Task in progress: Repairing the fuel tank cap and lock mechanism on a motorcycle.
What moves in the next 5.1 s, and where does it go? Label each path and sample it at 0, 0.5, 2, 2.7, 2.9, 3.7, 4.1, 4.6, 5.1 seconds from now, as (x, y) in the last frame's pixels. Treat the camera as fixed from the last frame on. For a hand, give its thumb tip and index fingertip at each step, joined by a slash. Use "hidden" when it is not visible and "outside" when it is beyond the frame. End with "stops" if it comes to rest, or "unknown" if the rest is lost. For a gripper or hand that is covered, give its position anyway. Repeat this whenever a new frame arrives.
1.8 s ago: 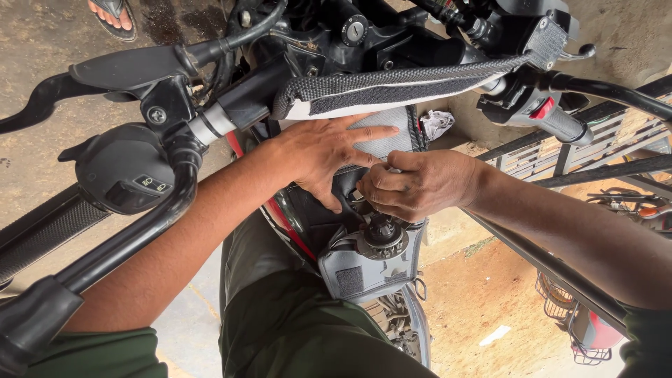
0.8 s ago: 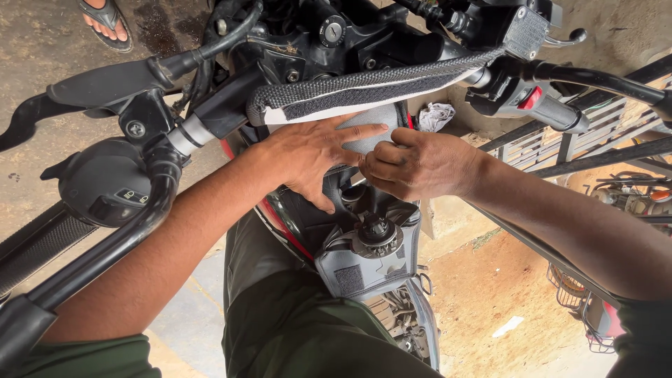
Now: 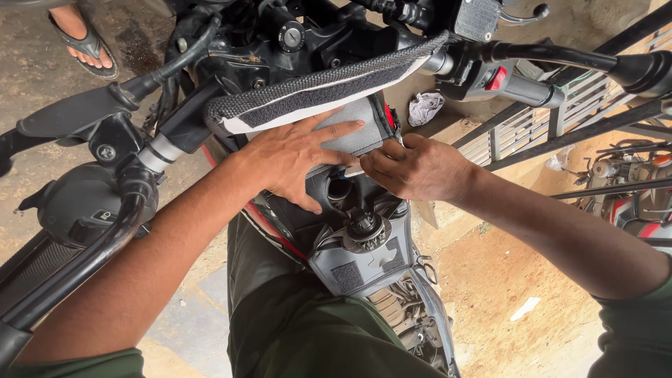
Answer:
white and blue utility knife: (357, 170) (364, 170) (373, 173) (368, 166) (366, 166) (361, 162) hidden hidden hidden
left hand: (311, 216)/(353, 167) (313, 212)/(358, 162) (313, 197)/(361, 144) (325, 185)/(359, 141) (323, 184)/(360, 140) (320, 187)/(359, 142) stops
right hand: (381, 171)/(369, 158) (390, 177)/(379, 162) (386, 188)/(389, 167) (391, 181)/(368, 161) (388, 181)/(365, 161) (377, 180)/(361, 158) (383, 184)/(364, 157) (386, 185)/(370, 159) (385, 188)/(374, 163)

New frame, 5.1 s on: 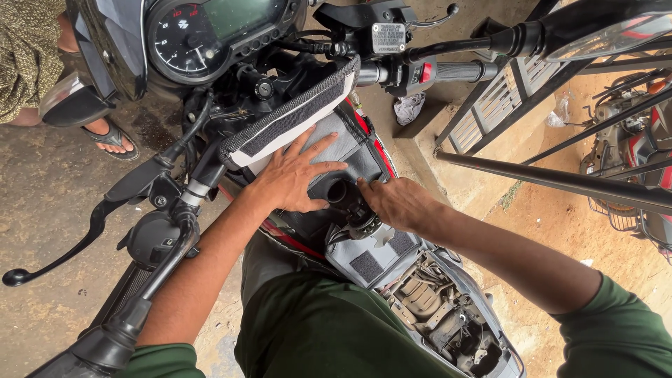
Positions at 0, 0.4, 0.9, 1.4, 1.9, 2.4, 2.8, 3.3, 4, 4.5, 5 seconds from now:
white and blue utility knife: hidden (393, 186) (402, 195) (376, 195) (368, 185) (363, 186) (364, 187) (365, 188) (364, 188) (360, 185) (358, 184)
left hand: (323, 210)/(344, 167) (332, 205)/(340, 169) (336, 193)/(340, 195) (343, 189)/(348, 193) (346, 188)/(351, 191) (349, 186)/(356, 194) stops
right hand: (376, 195)/(362, 177) (391, 190)/(382, 178) (400, 201)/(400, 194) (383, 197)/(376, 191) (375, 187)/(374, 186) (379, 194)/(380, 195) (375, 202)/(378, 195) (378, 202)/(377, 196) (375, 205)/(373, 191) (375, 201)/(375, 194) (379, 197)/(374, 192)

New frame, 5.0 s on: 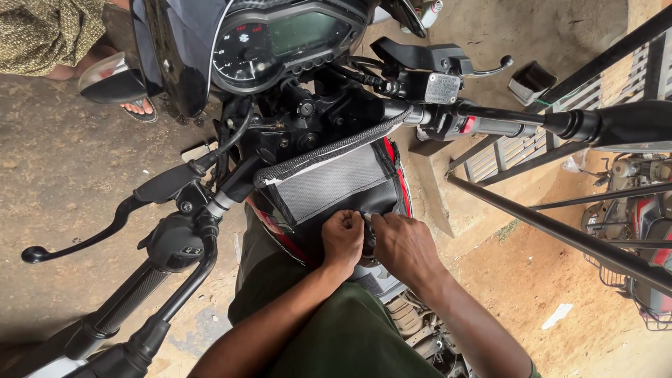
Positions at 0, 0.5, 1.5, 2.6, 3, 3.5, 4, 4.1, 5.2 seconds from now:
white and blue utility knife: (369, 218) (370, 219) (398, 220) (375, 221) (374, 222) (378, 224) (383, 227) (385, 224) (364, 200)
left hand: (360, 213)/(363, 223) (362, 214)/(364, 224) (357, 211)/(361, 214) (350, 211)/(351, 214) (350, 211)/(350, 213) (349, 212)/(350, 214) (348, 210)/(350, 216) (350, 210)/(351, 216) (359, 211)/(359, 223)
right hand: (385, 237)/(382, 231) (389, 237)/(385, 232) (402, 228)/(400, 216) (393, 245)/(375, 218) (386, 244)/(373, 217) (388, 237)/(379, 219) (393, 240)/(382, 225) (398, 240)/(388, 225) (384, 205)/(373, 201)

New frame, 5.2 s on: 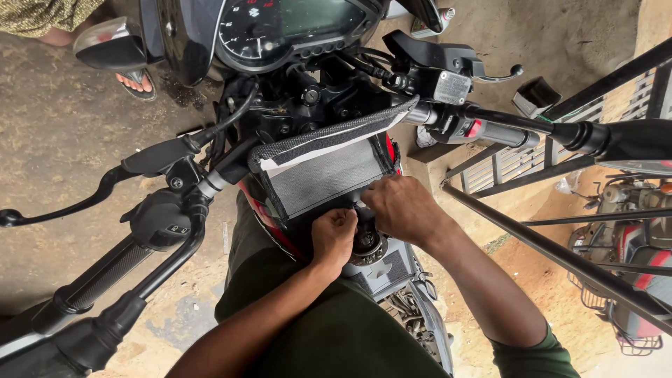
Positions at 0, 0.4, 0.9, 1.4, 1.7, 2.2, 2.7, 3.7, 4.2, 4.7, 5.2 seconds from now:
white and blue utility knife: (362, 201) (358, 206) (360, 204) (352, 211) (365, 211) (389, 212) (397, 275) (322, 264) (321, 243) (328, 237) (335, 238)
left hand: (357, 212)/(357, 224) (356, 212)/(357, 223) (357, 214)/(358, 222) (356, 216)/(356, 224) (357, 218)/(357, 224) (358, 216)/(360, 225) (342, 192)/(345, 196) (343, 206)/(344, 207) (338, 206)/(336, 205) stops
right hand: (383, 206)/(371, 202) (379, 218)/(376, 214) (380, 202)/(366, 202) (367, 203)/(369, 208) (357, 202)/(365, 207) (403, 213)/(395, 208) (391, 290)/(379, 279) (326, 274)/(305, 276) (315, 254)/(314, 244) (324, 245)/(329, 238) (337, 243)/(334, 238)

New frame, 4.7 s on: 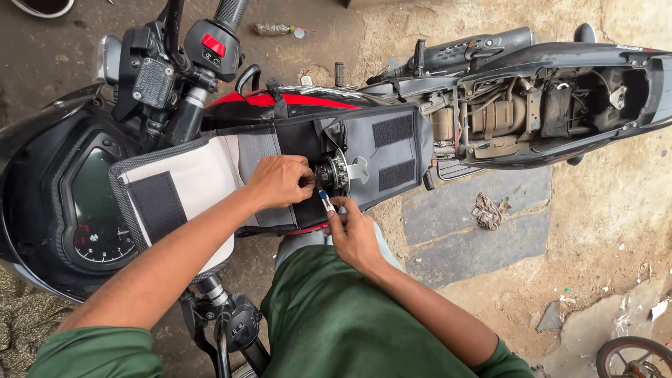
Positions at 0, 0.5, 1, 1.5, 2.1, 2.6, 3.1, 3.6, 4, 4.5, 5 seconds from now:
white and blue utility knife: (328, 205) (327, 201) (325, 201) (323, 201) (329, 197) (330, 205) (325, 204) (322, 204) (321, 198) (317, 204) (305, 209)
left hand: (307, 189)/(306, 185) (309, 185)/(307, 181) (310, 184)/(308, 180) (309, 182)/(306, 179) (309, 175)/(311, 170) (307, 188)/(307, 183) (308, 188)/(307, 184) (305, 190)/(305, 186) (312, 182)/(310, 180) stops
right hand: (330, 213)/(332, 202) (327, 204)/(330, 199) (326, 203)/(326, 200) (325, 205)/(326, 202) (331, 205)/(333, 200) (332, 211)/(333, 205) (327, 207)/(327, 204) (323, 206)/(324, 203) (321, 204)/(321, 202) (316, 202)/(316, 203) (305, 202)/(307, 202)

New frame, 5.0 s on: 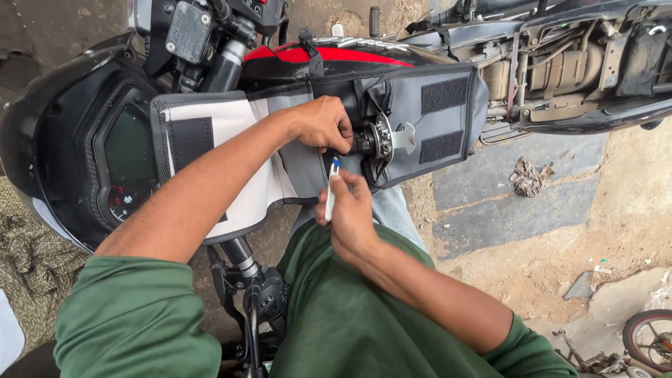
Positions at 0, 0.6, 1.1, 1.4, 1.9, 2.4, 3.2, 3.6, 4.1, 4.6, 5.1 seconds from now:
white and blue utility knife: (333, 181) (326, 176) (358, 207) (471, 201) (444, 110) hidden hidden hidden hidden (330, 165) (328, 153)
left hand: (344, 150)/(342, 148) (346, 148)/(344, 146) (344, 146)/(343, 143) (327, 126)/(330, 125) (282, 132)/(295, 144) (319, 161)/(329, 157) (329, 168)/(339, 158) (331, 167)/(349, 158) (337, 164)/(353, 156) (340, 161)/(352, 153) (344, 158)/(355, 152)
right hand: (334, 174)/(335, 173) (328, 172)/(328, 170) (364, 205)/(355, 195) (474, 214)/(462, 204) (455, 124)/(440, 113) (297, 147)/(283, 154) (313, 164)/(305, 153) (312, 143)/(315, 149) (319, 139)/(317, 142) (313, 130)/(313, 141) (315, 135)/(310, 134)

